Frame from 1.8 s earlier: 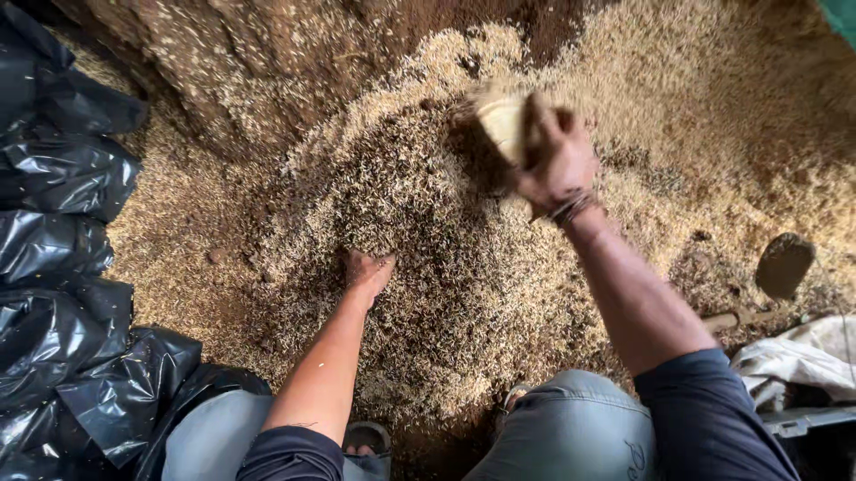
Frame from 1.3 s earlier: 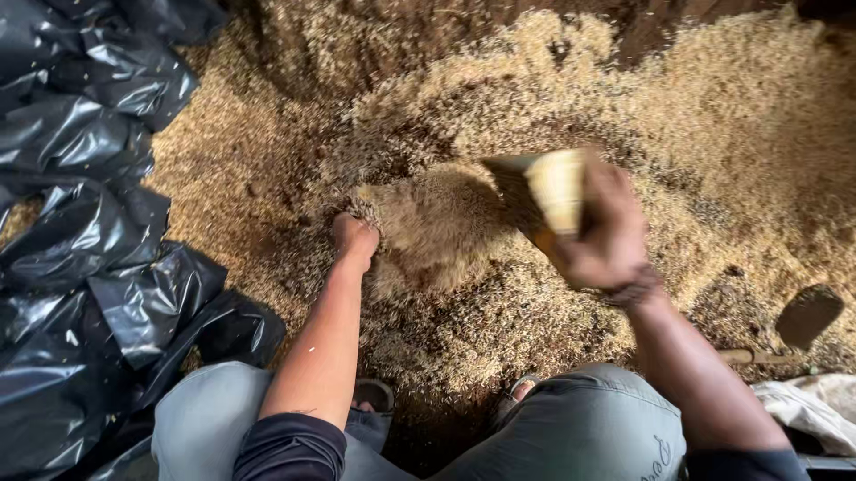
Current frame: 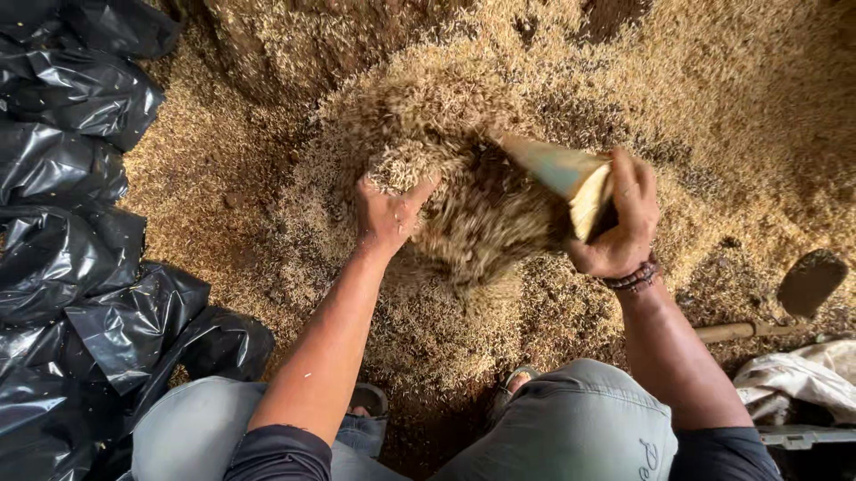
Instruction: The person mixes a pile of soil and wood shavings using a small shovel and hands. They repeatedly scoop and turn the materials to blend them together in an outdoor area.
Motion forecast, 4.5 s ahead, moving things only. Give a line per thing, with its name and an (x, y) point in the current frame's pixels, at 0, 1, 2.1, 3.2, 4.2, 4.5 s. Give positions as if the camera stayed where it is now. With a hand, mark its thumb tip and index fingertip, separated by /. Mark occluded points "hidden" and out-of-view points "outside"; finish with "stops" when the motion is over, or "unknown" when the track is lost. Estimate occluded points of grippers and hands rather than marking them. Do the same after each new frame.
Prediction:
yellowish cut-plastic scoop: (564, 184) (850, 45) (488, 210) (548, 281) (735, 189) (640, 193)
pile of soil and wood shavings: (435, 194) (524, 178) (450, 218) (455, 227) (485, 197) (489, 198)
left hand: (429, 183)/(393, 162) (507, 184)/(465, 90) (415, 220)/(405, 212) (395, 272)/(407, 288) (497, 211)/(447, 174) (499, 211)/(445, 167)
right hand: (575, 220)/(624, 153) (835, 83)/outside (515, 255)/(525, 172) (541, 291)/(554, 255) (717, 194)/(771, 162) (622, 213)/(678, 169)

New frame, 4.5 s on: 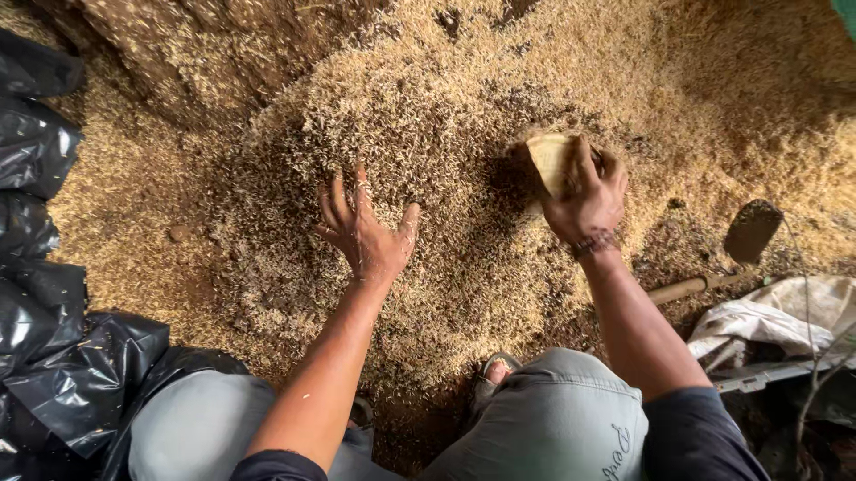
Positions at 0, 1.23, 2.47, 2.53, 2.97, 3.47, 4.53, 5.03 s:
yellowish cut-plastic scoop: (552, 164) (526, 186) (452, 227) (441, 228) (412, 169) (396, 199) hidden (544, 45)
pile of soil and wood shavings: (408, 194) (361, 205) (356, 205) (354, 204) (313, 220) (345, 208) (380, 179) (364, 191)
left hand: (419, 206)/(356, 170) (385, 230)/(339, 210) (314, 251)/(310, 272) (308, 252)/(311, 267) (295, 227)/(276, 219) (341, 205)/(279, 171) (380, 221)/(292, 174) (372, 221)/(298, 171)
right hand: (540, 187)/(581, 136) (524, 218)/(555, 155) (459, 254)/(477, 197) (446, 251)/(464, 189) (429, 187)/(433, 101) (435, 203)/(431, 156) unknown

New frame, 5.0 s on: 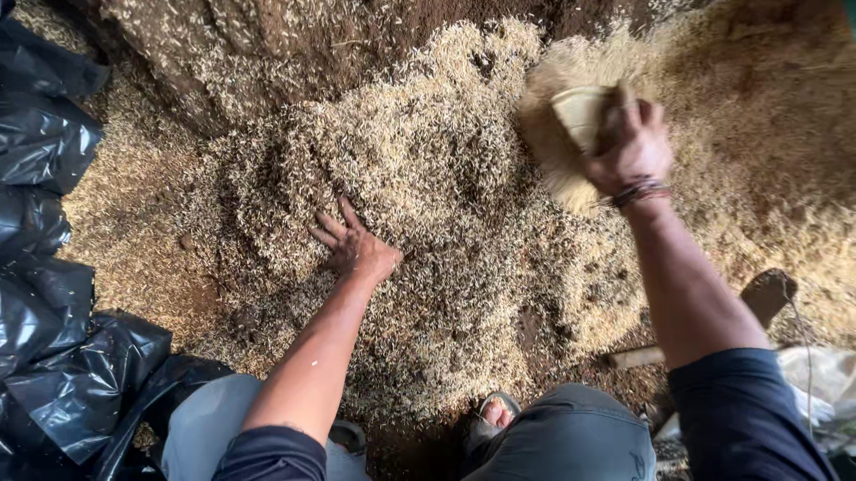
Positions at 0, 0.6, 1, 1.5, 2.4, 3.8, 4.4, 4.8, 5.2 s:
yellowish cut-plastic scoop: (586, 120) (449, 238) (595, 333) (499, 278) (414, 184) (486, 179) (531, 335) (490, 281) (478, 177)
pile of soil and wood shavings: (395, 227) (386, 248) (376, 239) (398, 249) (351, 249) (372, 229) (376, 234) (386, 240) (351, 225)
left hand: (398, 257)/(336, 200) (374, 252)/(349, 214) (312, 268)/(274, 279) (353, 267)/(356, 276) (343, 219)/(294, 204) (311, 228)/(325, 237) (310, 305)/(287, 334) (326, 273)/(362, 274) (272, 227)/(291, 225)
right hand: (598, 143)/(629, 76) (471, 276)/(480, 203) (616, 363)/(639, 316) (491, 298)/(501, 257) (441, 229)/(424, 171) (480, 229)/(522, 156) (553, 349)/(564, 327) (474, 301)/(473, 278) (454, 237)/(499, 156)

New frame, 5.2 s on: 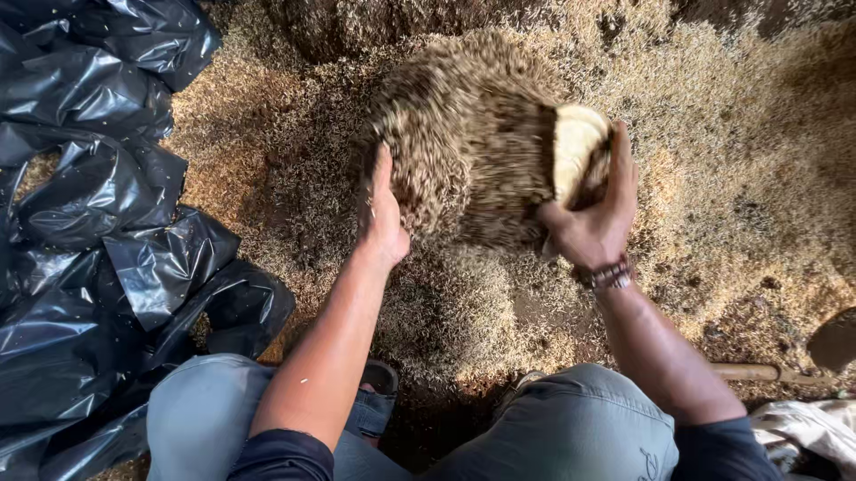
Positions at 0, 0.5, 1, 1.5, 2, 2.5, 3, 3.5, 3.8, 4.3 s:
yellowish cut-plastic scoop: (575, 158) (652, 158) (640, 131) (646, 159) (646, 159) (646, 159) (646, 159) (646, 159) (646, 159) (621, 158)
pile of soil and wood shavings: (448, 174) (439, 176) (426, 172) (436, 181) (443, 177) (447, 180) (431, 192) (403, 164) (398, 169) (391, 179)
left hand: (379, 156)/(386, 164) (412, 173)/(394, 161) (418, 211)/(377, 191) (368, 247)/(327, 260) (422, 195)/(385, 210) (463, 117)/(419, 74) (412, 177)/(389, 146) (391, 148)/(356, 123) (412, 161)/(394, 145) (458, 179)/(443, 138)
right hand: (555, 205)/(629, 129) (619, 184)/(725, 138) (607, 180)/(661, 134) (444, 381)/(418, 351) (478, 185)/(457, 138) (466, 162)/(491, 92) (447, 163)/(494, 136) (384, 130)/(421, 68) (408, 198)/(420, 139) (572, 140)/(587, 97)

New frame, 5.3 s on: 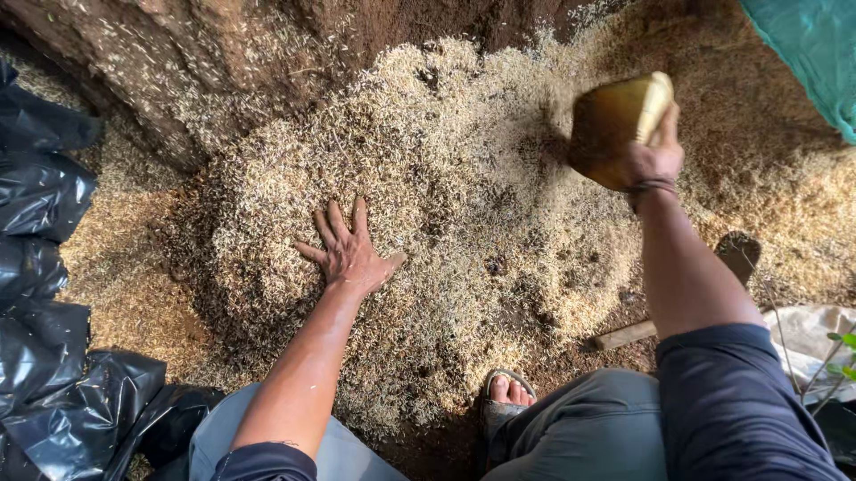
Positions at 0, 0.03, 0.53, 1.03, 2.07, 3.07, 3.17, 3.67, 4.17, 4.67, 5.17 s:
yellowish cut-plastic scoop: (619, 130) (626, 135) (583, 207) (510, 152) (574, 252) (564, 199) (620, 190) (443, 98) (489, 192) (439, 106) (611, 157)
left hand: (407, 258)/(356, 199) (407, 259)/(356, 200) (407, 258)/(355, 195) (408, 256)/(355, 194) (403, 224)/(347, 181) (410, 236)/(364, 193) (411, 235)/(364, 193) (412, 240)/(362, 191) (430, 274)/(403, 222) (423, 249)/(380, 203) (409, 238)/(395, 211)
right hand: (641, 131)/(670, 112) (650, 140)/(679, 115) (586, 221)/(587, 212) (532, 152)/(570, 99) (570, 272)/(584, 266) (598, 183)/(594, 171) (643, 199)/(676, 162) (455, 99)/(439, 64) (518, 185)/(504, 157) (470, 124)/(438, 93) (636, 143)/(643, 120)

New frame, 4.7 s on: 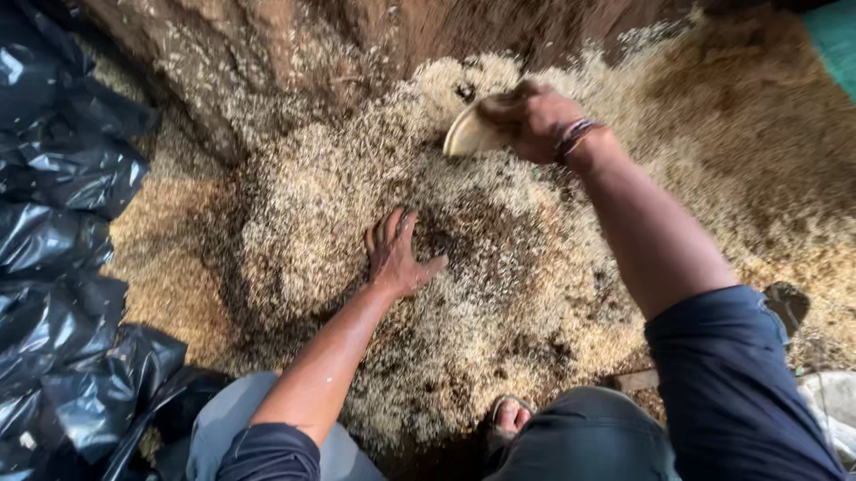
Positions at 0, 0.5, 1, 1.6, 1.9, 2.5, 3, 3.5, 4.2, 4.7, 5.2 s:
yellowish cut-plastic scoop: (479, 128) (657, 191) (600, 150) (651, 301) (566, 241) (830, 138) (731, 118) (694, 237) (559, 170) (607, 217) (607, 326)
pile of soil and wood shavings: (415, 254) (418, 249) (418, 249) (421, 250) (417, 250) (426, 247) (414, 251) (418, 254) (403, 247) (391, 259) (393, 247)
left hand: (447, 267)/(411, 217) (435, 255)/(425, 227) (429, 261)/(425, 229) (444, 253)/(428, 214) (452, 245)/(425, 207) (458, 260)/(419, 220) (458, 263)/(421, 222) (460, 262)/(423, 220) (453, 256)/(419, 218) (395, 227)/(379, 204) (464, 250)/(419, 208)
right hand: (507, 151)/(479, 119) (680, 185)/(689, 162) (592, 161)/(627, 127) (694, 318)/(707, 300) (578, 271)/(598, 225) (831, 139)/outside (715, 137)/(782, 99) (710, 260)/(746, 230) (555, 198)/(610, 149) (630, 208)/(665, 167) (606, 363)/(607, 352)

